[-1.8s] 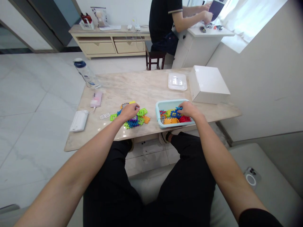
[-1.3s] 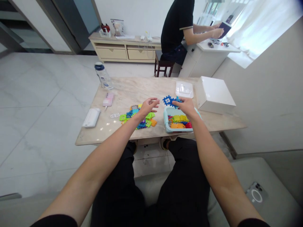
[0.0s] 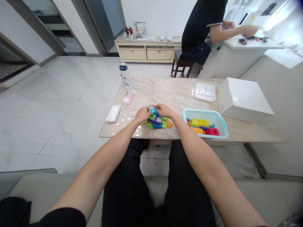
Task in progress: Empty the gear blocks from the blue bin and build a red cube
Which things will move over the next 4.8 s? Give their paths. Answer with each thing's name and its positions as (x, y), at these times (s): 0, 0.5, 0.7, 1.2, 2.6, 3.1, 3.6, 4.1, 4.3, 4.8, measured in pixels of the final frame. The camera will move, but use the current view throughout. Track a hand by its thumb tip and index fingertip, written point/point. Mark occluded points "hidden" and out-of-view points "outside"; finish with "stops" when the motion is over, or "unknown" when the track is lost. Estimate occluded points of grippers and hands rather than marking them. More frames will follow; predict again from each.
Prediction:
bunch of blue gear blocks: (153, 113) (162, 113) (147, 111) (147, 111) (147, 111) (147, 111) hidden hidden hidden hidden
bunch of orange gear blocks: (198, 131) (198, 131) (198, 131) (196, 128) (198, 126) (199, 108) (160, 99) (154, 104) (151, 104) (162, 105)
left hand: (150, 111)/(150, 111) (163, 109)/(162, 110) (168, 108)/(168, 109) (170, 109)/(170, 110) (169, 110)/(168, 111) (168, 110)/(168, 112) (146, 93)/(155, 100) (152, 99)/(151, 104) (147, 102)/(146, 106) (150, 109)/(148, 109)
right hand: (157, 111)/(153, 110) (200, 109)/(197, 109) (197, 122)/(198, 122) (197, 134)/(197, 130) (196, 132)/(197, 126) (195, 112)/(195, 111) (158, 99)/(161, 102) (150, 106)/(153, 110) (149, 108)/(153, 111) (159, 102)/(161, 105)

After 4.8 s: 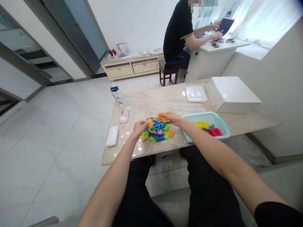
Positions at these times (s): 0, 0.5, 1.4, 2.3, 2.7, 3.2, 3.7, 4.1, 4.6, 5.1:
bunch of orange gear blocks: (160, 119) (160, 119) (154, 123) (155, 124) (153, 124) (154, 124) (153, 123) (153, 119) stops
left hand: (149, 124)/(148, 125) (155, 114)/(157, 118) (154, 118)/(154, 119) (154, 121)/(151, 122) (152, 122)/(148, 122) (153, 125)/(148, 124) (146, 129)/(145, 126) (145, 128)/(145, 127) (170, 113)/(171, 112) (188, 115)/(189, 114)
right hand: (156, 115)/(159, 118) (159, 114)/(160, 118) (151, 119)/(151, 121) (154, 122)/(156, 121) (157, 122)/(158, 122) (157, 123)/(159, 122) (160, 124)/(161, 123) (164, 115)/(163, 115) (215, 111)/(211, 111) (208, 135)/(206, 131)

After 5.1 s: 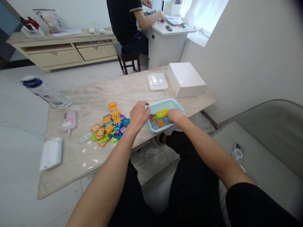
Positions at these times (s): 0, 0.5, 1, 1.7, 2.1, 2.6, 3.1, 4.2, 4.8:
blue square gear block: hidden hidden hidden (167, 116) (167, 112) (165, 106) (162, 104) (105, 126) (96, 128)
red gear block: hidden hidden hidden hidden (171, 117) (170, 110) (168, 107) (126, 111) (117, 125)
left hand: (148, 107)/(149, 106) (151, 107)/(152, 107) (146, 109)/(147, 110) (146, 109)/(147, 110) (146, 109)/(147, 110) (147, 108)/(147, 110) (148, 106)/(148, 107) (100, 125)/(103, 128) (94, 132)/(96, 133)
right hand: (171, 122)/(169, 119) (170, 121)/(168, 120) (170, 122)/(169, 121) (169, 121)/(166, 117) (167, 115)/(169, 115) (165, 105)/(166, 107) (165, 101)/(165, 105) (116, 117)/(120, 115) (116, 117)/(116, 120)

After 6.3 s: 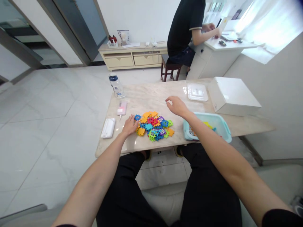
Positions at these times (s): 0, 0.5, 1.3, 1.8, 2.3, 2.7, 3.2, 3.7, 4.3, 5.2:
bunch of red gear blocks: hidden (203, 130) (201, 127) (198, 126) (193, 117) (187, 106) (156, 105) (156, 111) (152, 116) (162, 111)
left hand: (138, 121)/(135, 116) (159, 114)/(158, 114) (193, 116)/(189, 116) (188, 118)/(184, 118) (187, 117)/(185, 116) (177, 105)/(169, 100) (157, 108)/(156, 108) (153, 114)/(152, 110) (146, 114)/(145, 112) (160, 111)/(157, 112)
right hand: (168, 103)/(165, 102) (206, 107)/(202, 107) (204, 130)/(198, 125) (197, 130)/(194, 126) unknown

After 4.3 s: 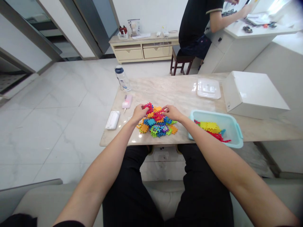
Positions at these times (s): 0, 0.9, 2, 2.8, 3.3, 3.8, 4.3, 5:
bunch of red gear blocks: (153, 112) (163, 107) (164, 111) (178, 114) stops
left hand: (149, 109)/(149, 107) (163, 106)/(160, 107) (163, 108)/(162, 111) (152, 112)/(153, 113) (170, 106)/(169, 111) (190, 108)/(185, 113) (188, 111)/(186, 112) (180, 111)/(179, 113)
right hand: (163, 114)/(162, 111) (158, 112)/(160, 108) (160, 114)/(159, 107) (166, 112)/(165, 103) (213, 99)/(209, 100) (216, 113)/(213, 114) (213, 125)/(211, 125) (218, 123)/(210, 119)

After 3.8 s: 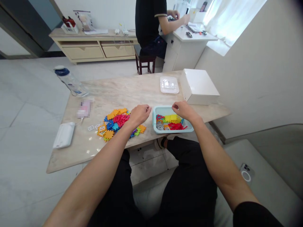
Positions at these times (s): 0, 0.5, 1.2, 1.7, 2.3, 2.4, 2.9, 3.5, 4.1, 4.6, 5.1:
bunch of yellow gear blocks: (174, 118) (174, 118) (173, 119) (169, 118) (171, 117) (171, 117) (173, 116) (175, 114) (147, 108) (122, 109) (112, 112)
left hand: (151, 108)/(149, 113) (151, 110)/(150, 112) (144, 112)/(144, 114) (145, 113)/(144, 116) (144, 115)/(144, 117) (144, 115)/(144, 117) (144, 115)/(143, 117) (141, 113)/(141, 114) (141, 103)/(142, 104) (126, 108)/(126, 107) (112, 116)/(111, 113)
right hand: (174, 108)/(172, 109) (175, 119)/(174, 119) (179, 117)/(173, 114) (175, 118)/(169, 116) (181, 116)/(176, 116) (182, 116)/(177, 115) (181, 115)/(178, 115) (181, 114)/(179, 113) (150, 110)/(154, 111) (125, 111)/(130, 111) (120, 111)/(123, 113)

